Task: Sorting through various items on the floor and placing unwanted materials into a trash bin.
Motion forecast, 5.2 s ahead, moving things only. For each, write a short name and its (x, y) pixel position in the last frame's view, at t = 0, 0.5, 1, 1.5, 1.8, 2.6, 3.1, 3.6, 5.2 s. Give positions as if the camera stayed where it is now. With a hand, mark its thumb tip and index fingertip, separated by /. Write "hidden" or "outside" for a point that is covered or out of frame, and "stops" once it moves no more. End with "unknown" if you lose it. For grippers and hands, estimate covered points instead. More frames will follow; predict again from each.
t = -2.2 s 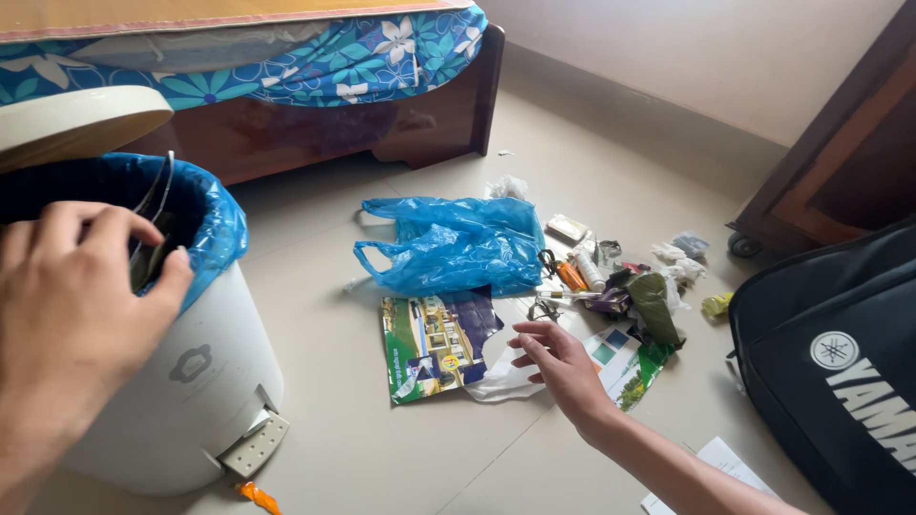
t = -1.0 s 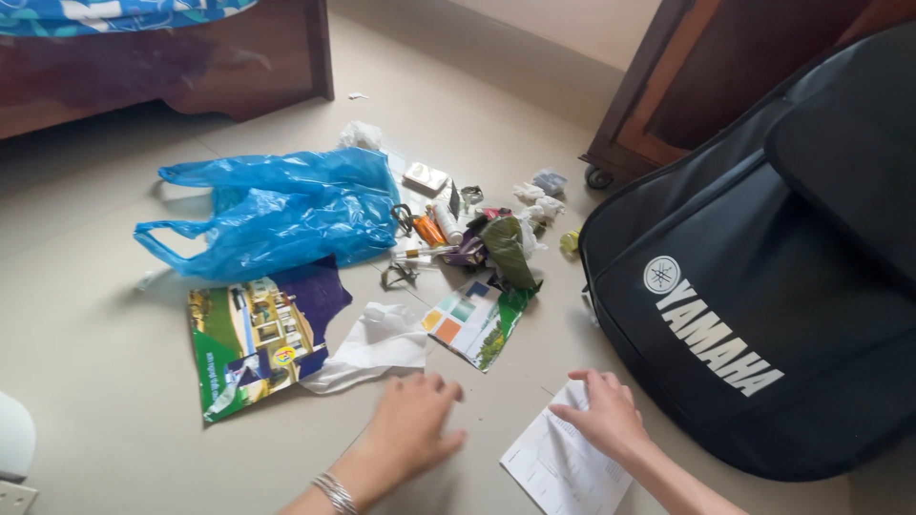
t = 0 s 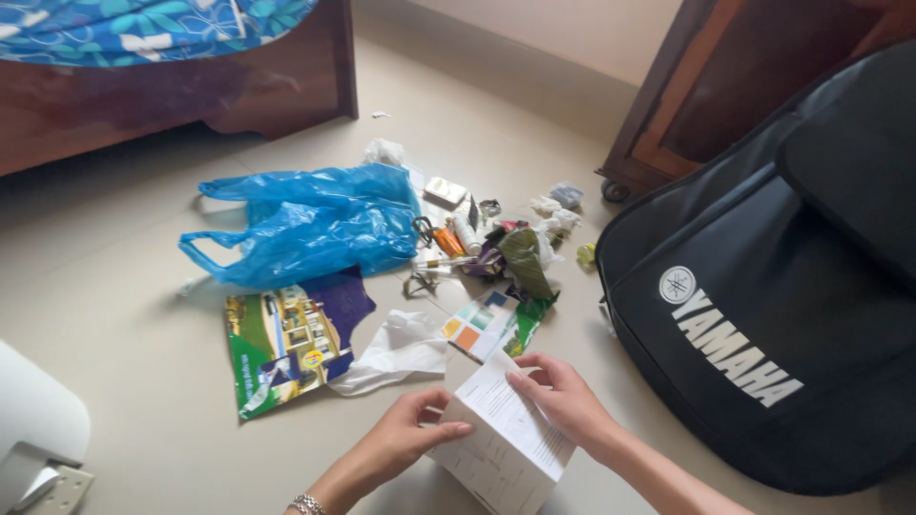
white folded instruction leaflet: (501, 436) (365, 413) (28, 390) outside outside outside outside outside outside
left hand: (470, 428)/(467, 416) (356, 356)/(355, 353) (17, 276)/(50, 271) outside outside outside outside outside outside
right hand: (511, 376)/(509, 369) (433, 334)/(410, 357) (327, 346)/(293, 405) (310, 358)/(283, 415) (305, 360)/(279, 413) (303, 370)/(284, 425) (300, 373)/(283, 429) (302, 384)/(289, 435) unknown

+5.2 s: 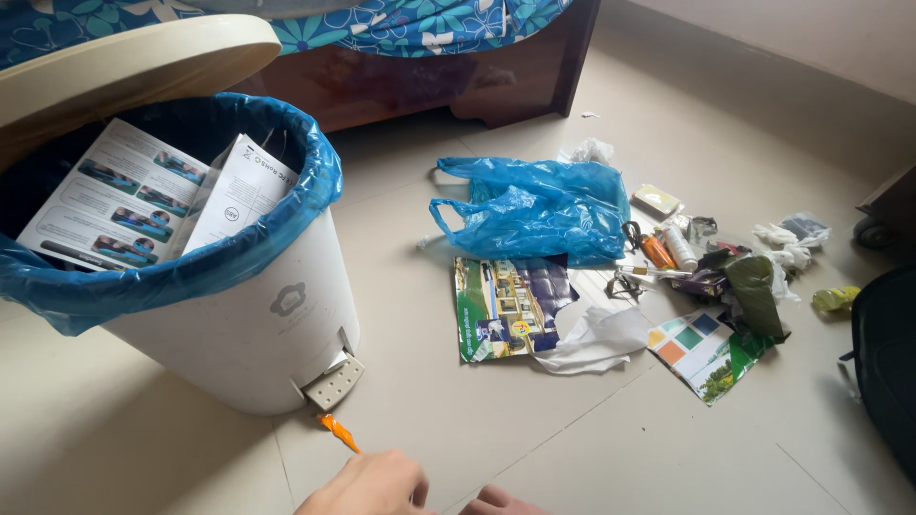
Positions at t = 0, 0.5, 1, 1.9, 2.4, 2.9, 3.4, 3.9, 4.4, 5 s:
cream braided hair tie: hidden hidden outside outside (468, 428) (402, 293) (186, 224) (402, 353) (402, 353) (529, 393)
left hand: (421, 512)/(412, 505) outside outside outside (454, 422)/(460, 419) (381, 298)/(385, 282) (189, 226)/(169, 222) (292, 277)/(276, 261) (446, 431)/(443, 401) (524, 418)/(516, 409)

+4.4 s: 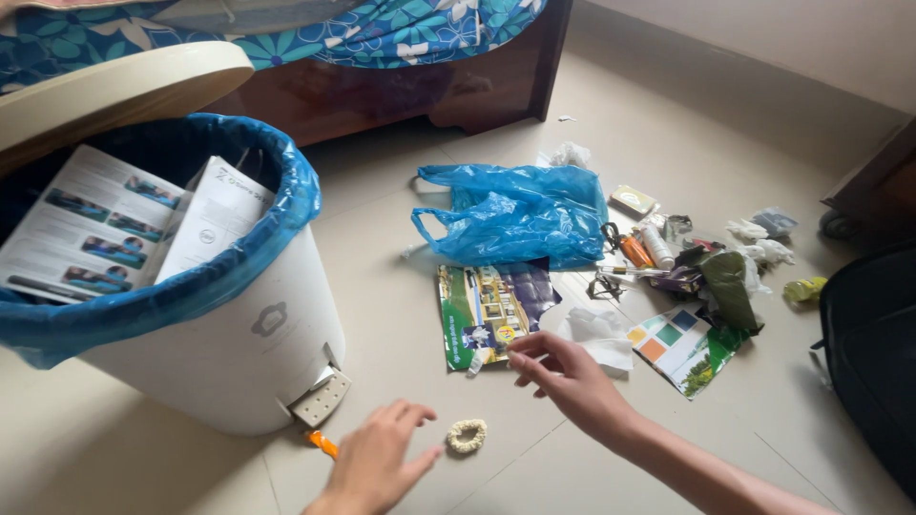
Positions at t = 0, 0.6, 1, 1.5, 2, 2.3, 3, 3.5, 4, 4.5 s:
cream braided hair tie: (467, 436) (510, 407) (364, 270) (244, 266) (133, 262) stops
small twisted orange wrapper: (323, 443) (323, 443) (323, 443) (323, 443) (323, 443) (337, 449) (333, 442) (370, 416) (412, 374) (21, 225)
left hand: (435, 444)/(430, 413) (512, 426)/(504, 418) (352, 306)/(338, 288) (121, 247)/(106, 227) (325, 367)/(321, 346) (321, 451)/(338, 428) (323, 471)/(335, 443) (384, 458)/(390, 437) (411, 388)/(419, 371) (115, 237)/(135, 211)
right hand: (516, 360)/(510, 354) (522, 404)/(520, 396) (485, 373)/(481, 364) (491, 396)/(488, 394) (497, 402)/(493, 398) (503, 402)/(499, 397) (507, 410)/(504, 407) (511, 415)/(509, 410) (518, 415)/(517, 412) (520, 421)/(518, 417)

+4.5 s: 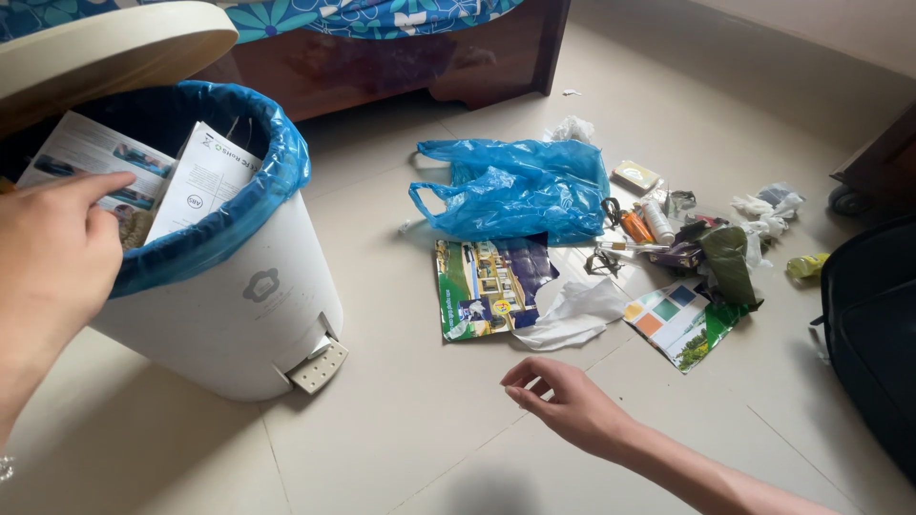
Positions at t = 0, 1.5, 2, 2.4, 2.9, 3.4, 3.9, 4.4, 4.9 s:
large white tissue sheet: (575, 315) (574, 315) (555, 334) (566, 293) (429, 212) (159, 109) (180, 158) (139, 140) (135, 138)
left hand: (101, 201)/(121, 177) (481, 319)/(484, 313) (539, 337)/(540, 327) (554, 310)/(553, 304) (398, 226)/(390, 205) (151, 162)/(133, 161) (172, 175)/(156, 212) (164, 177)/(120, 180) (154, 175)/(103, 164)
right hand: (508, 392)/(507, 389) (580, 350)/(581, 322) (568, 352)/(573, 348) (563, 327)/(562, 318) (498, 286)/(491, 273) (480, 319)/(475, 307) (490, 338)/(492, 333) (525, 331)/(531, 312) (537, 310)/(538, 302)

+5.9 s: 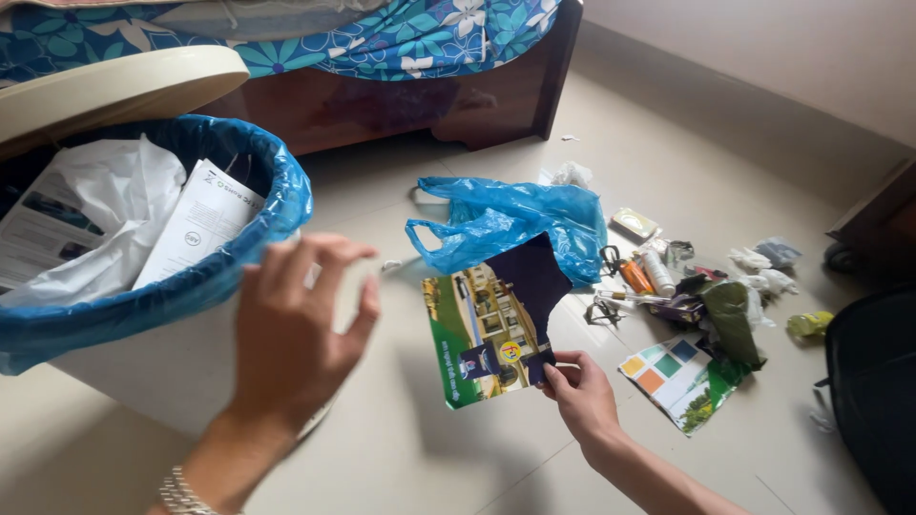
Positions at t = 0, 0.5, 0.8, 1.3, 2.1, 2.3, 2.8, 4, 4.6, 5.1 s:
torn brochure with house picture: (494, 320) (536, 334) (539, 314) (377, 217) (149, 199) (165, 202) (175, 195) (125, 205) (154, 230) (154, 230)
left hand: (370, 279)/(366, 253) (494, 369)/(462, 335) (491, 349)/(460, 318) (324, 264)/(318, 245) (44, 202)/(7, 197) (100, 238)/(34, 175) (224, 259)/(228, 225) (241, 267)/(251, 238) (302, 233)/(285, 208) (407, 317)/(423, 286)
right hand: (550, 364)/(550, 360) (603, 379)/(596, 370) (621, 359)/(609, 344) (581, 352)/(561, 346) (586, 371)/(564, 369) (583, 378)/(562, 376) (583, 383)/(559, 384) (576, 394)/(554, 397) (572, 397)/(553, 399) (576, 403)/(574, 383)

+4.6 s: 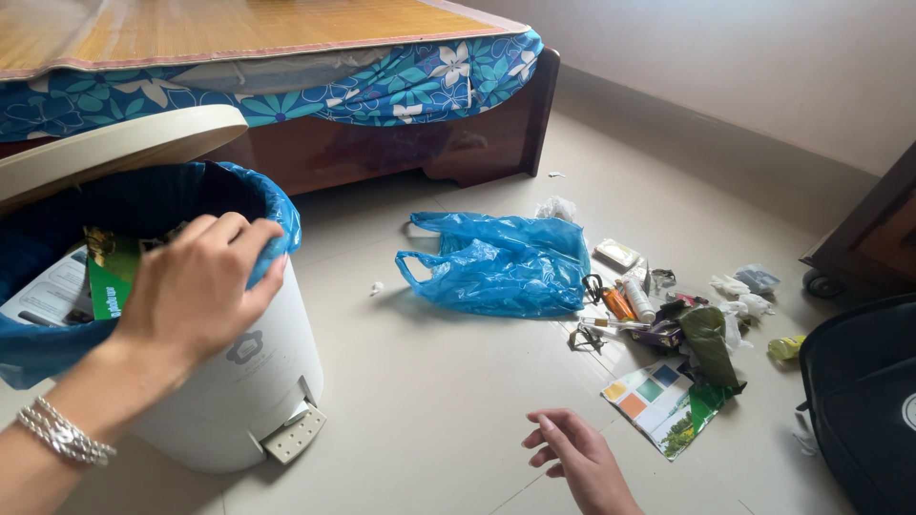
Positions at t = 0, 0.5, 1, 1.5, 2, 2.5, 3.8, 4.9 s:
torn brochure with color swatches: (664, 405) (664, 405) (664, 405) (668, 400) (669, 395) (670, 381) (379, 289) (177, 269)
left hand: (283, 264)/(269, 242) (379, 339)/(393, 311) (422, 412)/(440, 381) (435, 445)/(452, 413) (448, 457)/(449, 431) (450, 466)/(451, 431) (370, 312)/(381, 284) (117, 314)/(118, 297)
right hand: (547, 418)/(531, 421) (547, 423)/(547, 403) (633, 474)/(615, 418) (668, 465)/(667, 423) (683, 462)/(662, 422) (692, 425)/(682, 417) (473, 445)/(472, 439) (452, 455)/(452, 446)

